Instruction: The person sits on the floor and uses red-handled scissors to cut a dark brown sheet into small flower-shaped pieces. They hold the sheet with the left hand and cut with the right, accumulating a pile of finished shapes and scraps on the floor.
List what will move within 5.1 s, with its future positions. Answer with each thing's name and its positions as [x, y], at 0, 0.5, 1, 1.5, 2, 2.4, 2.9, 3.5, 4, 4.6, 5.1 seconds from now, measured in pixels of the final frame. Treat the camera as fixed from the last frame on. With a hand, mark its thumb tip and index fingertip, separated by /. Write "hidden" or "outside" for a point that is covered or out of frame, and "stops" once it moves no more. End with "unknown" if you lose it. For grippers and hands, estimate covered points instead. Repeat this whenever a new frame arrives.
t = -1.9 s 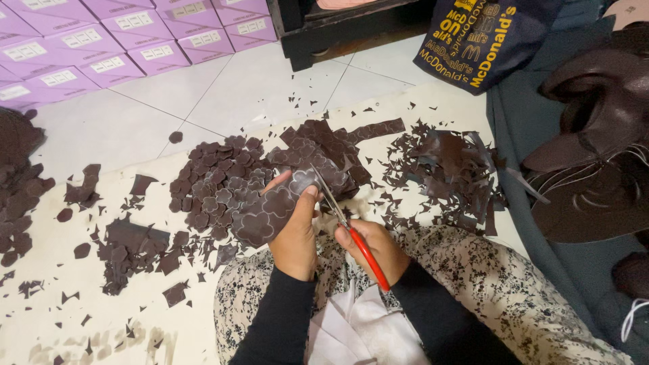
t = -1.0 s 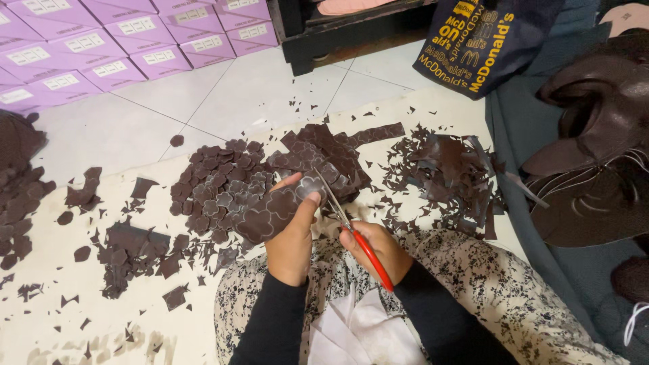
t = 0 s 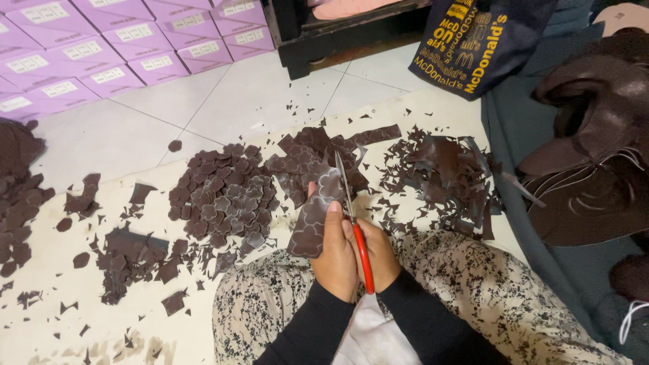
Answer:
red-handled scissors: [354, 221] [351, 226] [345, 231] [344, 235] [348, 236] [349, 238] [345, 239] [345, 240] [348, 236] [349, 241] [349, 243]
brown strip with flower outlines: [317, 213] [293, 210] [271, 210] [268, 201] [267, 201] [275, 176] [273, 178] [268, 175] [272, 173] [281, 169] [285, 170]
left hand: [332, 206]/[318, 184] [304, 206]/[314, 195] [304, 196]/[308, 204] [302, 205]/[307, 196] [303, 207]/[307, 201] [300, 201]/[300, 192] [306, 201]/[304, 190] [304, 201]/[301, 189] [308, 199]/[304, 186] [302, 204]/[294, 178] [307, 209]/[296, 182]
right hand: [344, 222]/[331, 230] [339, 229]/[339, 243] [330, 236]/[335, 247] [333, 246]/[337, 253] [339, 251]/[343, 255] [339, 246]/[347, 255] [334, 248]/[336, 253] [336, 247]/[340, 256] [339, 244]/[343, 255] [340, 250]/[350, 261] [339, 254]/[346, 260]

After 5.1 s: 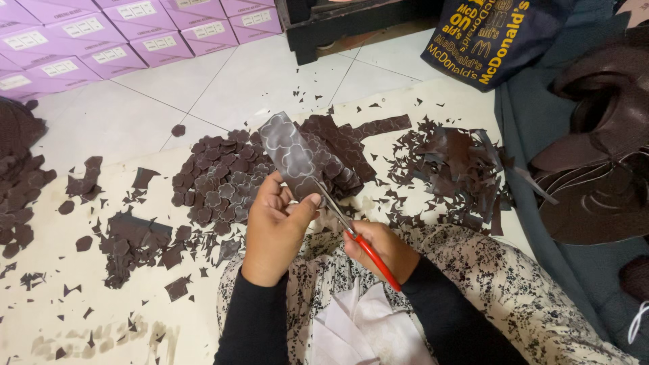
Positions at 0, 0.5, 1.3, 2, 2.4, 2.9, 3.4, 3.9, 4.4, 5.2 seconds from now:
brown strip with flower outlines: [293, 158] [286, 170] [279, 170] [316, 158] [318, 158] [319, 162] [318, 163] [318, 159] [307, 158] [317, 156]
left hand: [314, 199]/[303, 171] [317, 196]/[312, 183] [311, 188]/[306, 177] [319, 191]/[313, 175] [316, 194]/[311, 177] [314, 197]/[304, 180] [314, 198]/[302, 183] [314, 194]/[304, 186] [319, 193]/[307, 198] [302, 187]/[297, 184]
right hand: [345, 245]/[351, 252] [355, 239]/[354, 249] [350, 230]/[359, 249] [343, 244]/[348, 250] [340, 251]/[352, 249] [348, 244]/[356, 253] [344, 244]/[354, 251] [344, 240]/[350, 246] [340, 234]/[346, 243] [335, 240]/[351, 250]

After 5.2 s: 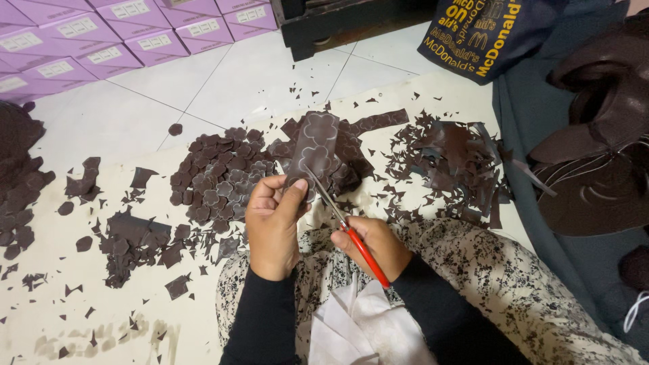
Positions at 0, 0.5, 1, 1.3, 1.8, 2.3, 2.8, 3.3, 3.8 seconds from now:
brown strip with flower outlines: [313, 152] [325, 156] [339, 152] [345, 163] [343, 175] [340, 188] [345, 189] [351, 166] [345, 170]
left hand: [298, 184]/[293, 181] [306, 188]/[299, 181] [310, 182]/[316, 183] [315, 187]/[320, 186] [307, 188]/[313, 187] [304, 188]/[308, 187] [308, 187]/[310, 183] [316, 187]/[316, 186] [307, 186]/[307, 177]
right hand: [333, 236]/[349, 246] [341, 235]/[350, 247] [340, 231]/[347, 242] [342, 231]/[350, 240] [342, 234]/[353, 247] [337, 238]/[347, 248] [343, 234]/[352, 246] [345, 227]/[350, 242] [339, 230]/[356, 244]

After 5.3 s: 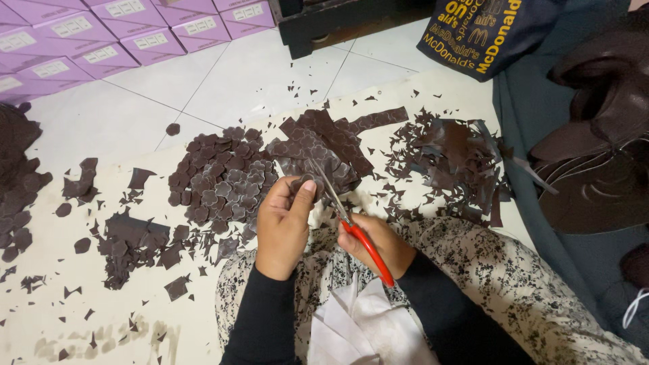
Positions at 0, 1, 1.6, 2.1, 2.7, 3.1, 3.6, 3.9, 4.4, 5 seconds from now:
red-handled scissors: [351, 224] [348, 227] [353, 225] [353, 226] [354, 226] [356, 225] [356, 224] [356, 221] [355, 220] [383, 197]
small brown flower cutout: [302, 187] [294, 187] [303, 186] [303, 188] [301, 185] [306, 184] [314, 188] [318, 185] [314, 186] [316, 192]
left hand: [308, 186]/[315, 187] [303, 182]/[306, 182] [308, 186]/[311, 186] [308, 190]/[311, 193] [308, 188]/[312, 189] [314, 188]/[314, 186] [320, 189]/[319, 187] [324, 185]/[324, 185] [313, 183]/[319, 183] [325, 188]/[314, 173]
right hand: [339, 237]/[344, 242] [338, 235]/[353, 250] [346, 233]/[357, 247] [344, 237]/[352, 246] [344, 235]/[357, 247] [344, 233]/[351, 243] [346, 231]/[349, 239] [343, 225]/[347, 236] [345, 226]/[358, 242] [373, 199]/[369, 219]

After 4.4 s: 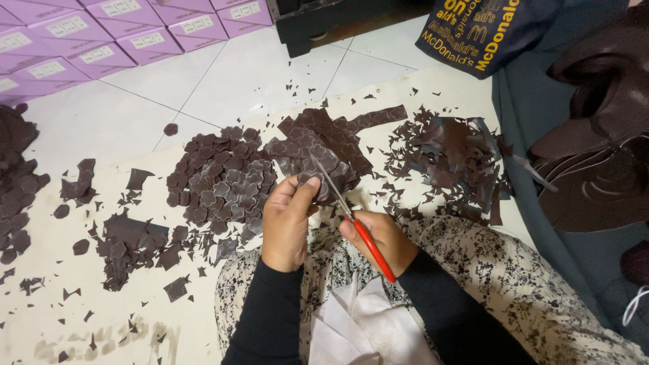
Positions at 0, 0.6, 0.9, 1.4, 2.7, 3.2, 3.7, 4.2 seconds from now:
red-handled scissors: [354, 220] [382, 196] [411, 188] [420, 198] [376, 205] [378, 200] [357, 234] [359, 237]
brown strip with flower outlines: hidden [320, 205] [320, 205] [320, 205] [326, 199] [332, 204] [292, 194] [297, 200]
small brown flower cutout: [312, 186] [315, 192] [315, 216] [272, 195] hidden hidden hidden hidden
left hand: [312, 183]/[317, 182] [324, 188]/[313, 173] [335, 210]/[331, 208] [291, 181]/[264, 171] [328, 197]/[328, 187] [351, 210]/[352, 214] [315, 195]/[316, 192] [324, 204]/[328, 203]
right hand: [344, 225]/[358, 242] [372, 198]/[368, 219] [404, 184]/[395, 210] [402, 192]/[405, 216] [358, 203]/[362, 222] [346, 207]/[361, 208] [338, 243]/[345, 246] [348, 248]/[347, 250]

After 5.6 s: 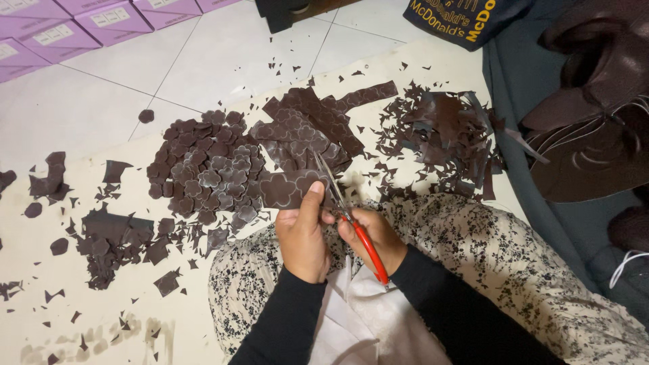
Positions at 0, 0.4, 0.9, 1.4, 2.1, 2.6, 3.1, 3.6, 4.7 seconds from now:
brown strip with flower outlines: [293, 190] [288, 184] [285, 176] [290, 178] [297, 179] [301, 180] [300, 181] [297, 171] [302, 179]
left hand: [316, 187]/[321, 184] [313, 186]/[319, 188] [309, 186]/[314, 188] [314, 192]/[318, 197] [312, 193]/[317, 189] [320, 190]/[323, 184] [320, 185]/[322, 184] [309, 183]/[312, 180] [310, 195]/[304, 191]
right hand: [340, 227]/[337, 231] [344, 229]/[353, 237] [342, 230]/[356, 241] [347, 232]/[358, 241] [348, 229]/[360, 238] [346, 221]/[353, 233] [338, 219]/[350, 234] [344, 215]/[358, 233] [341, 235]/[354, 241]

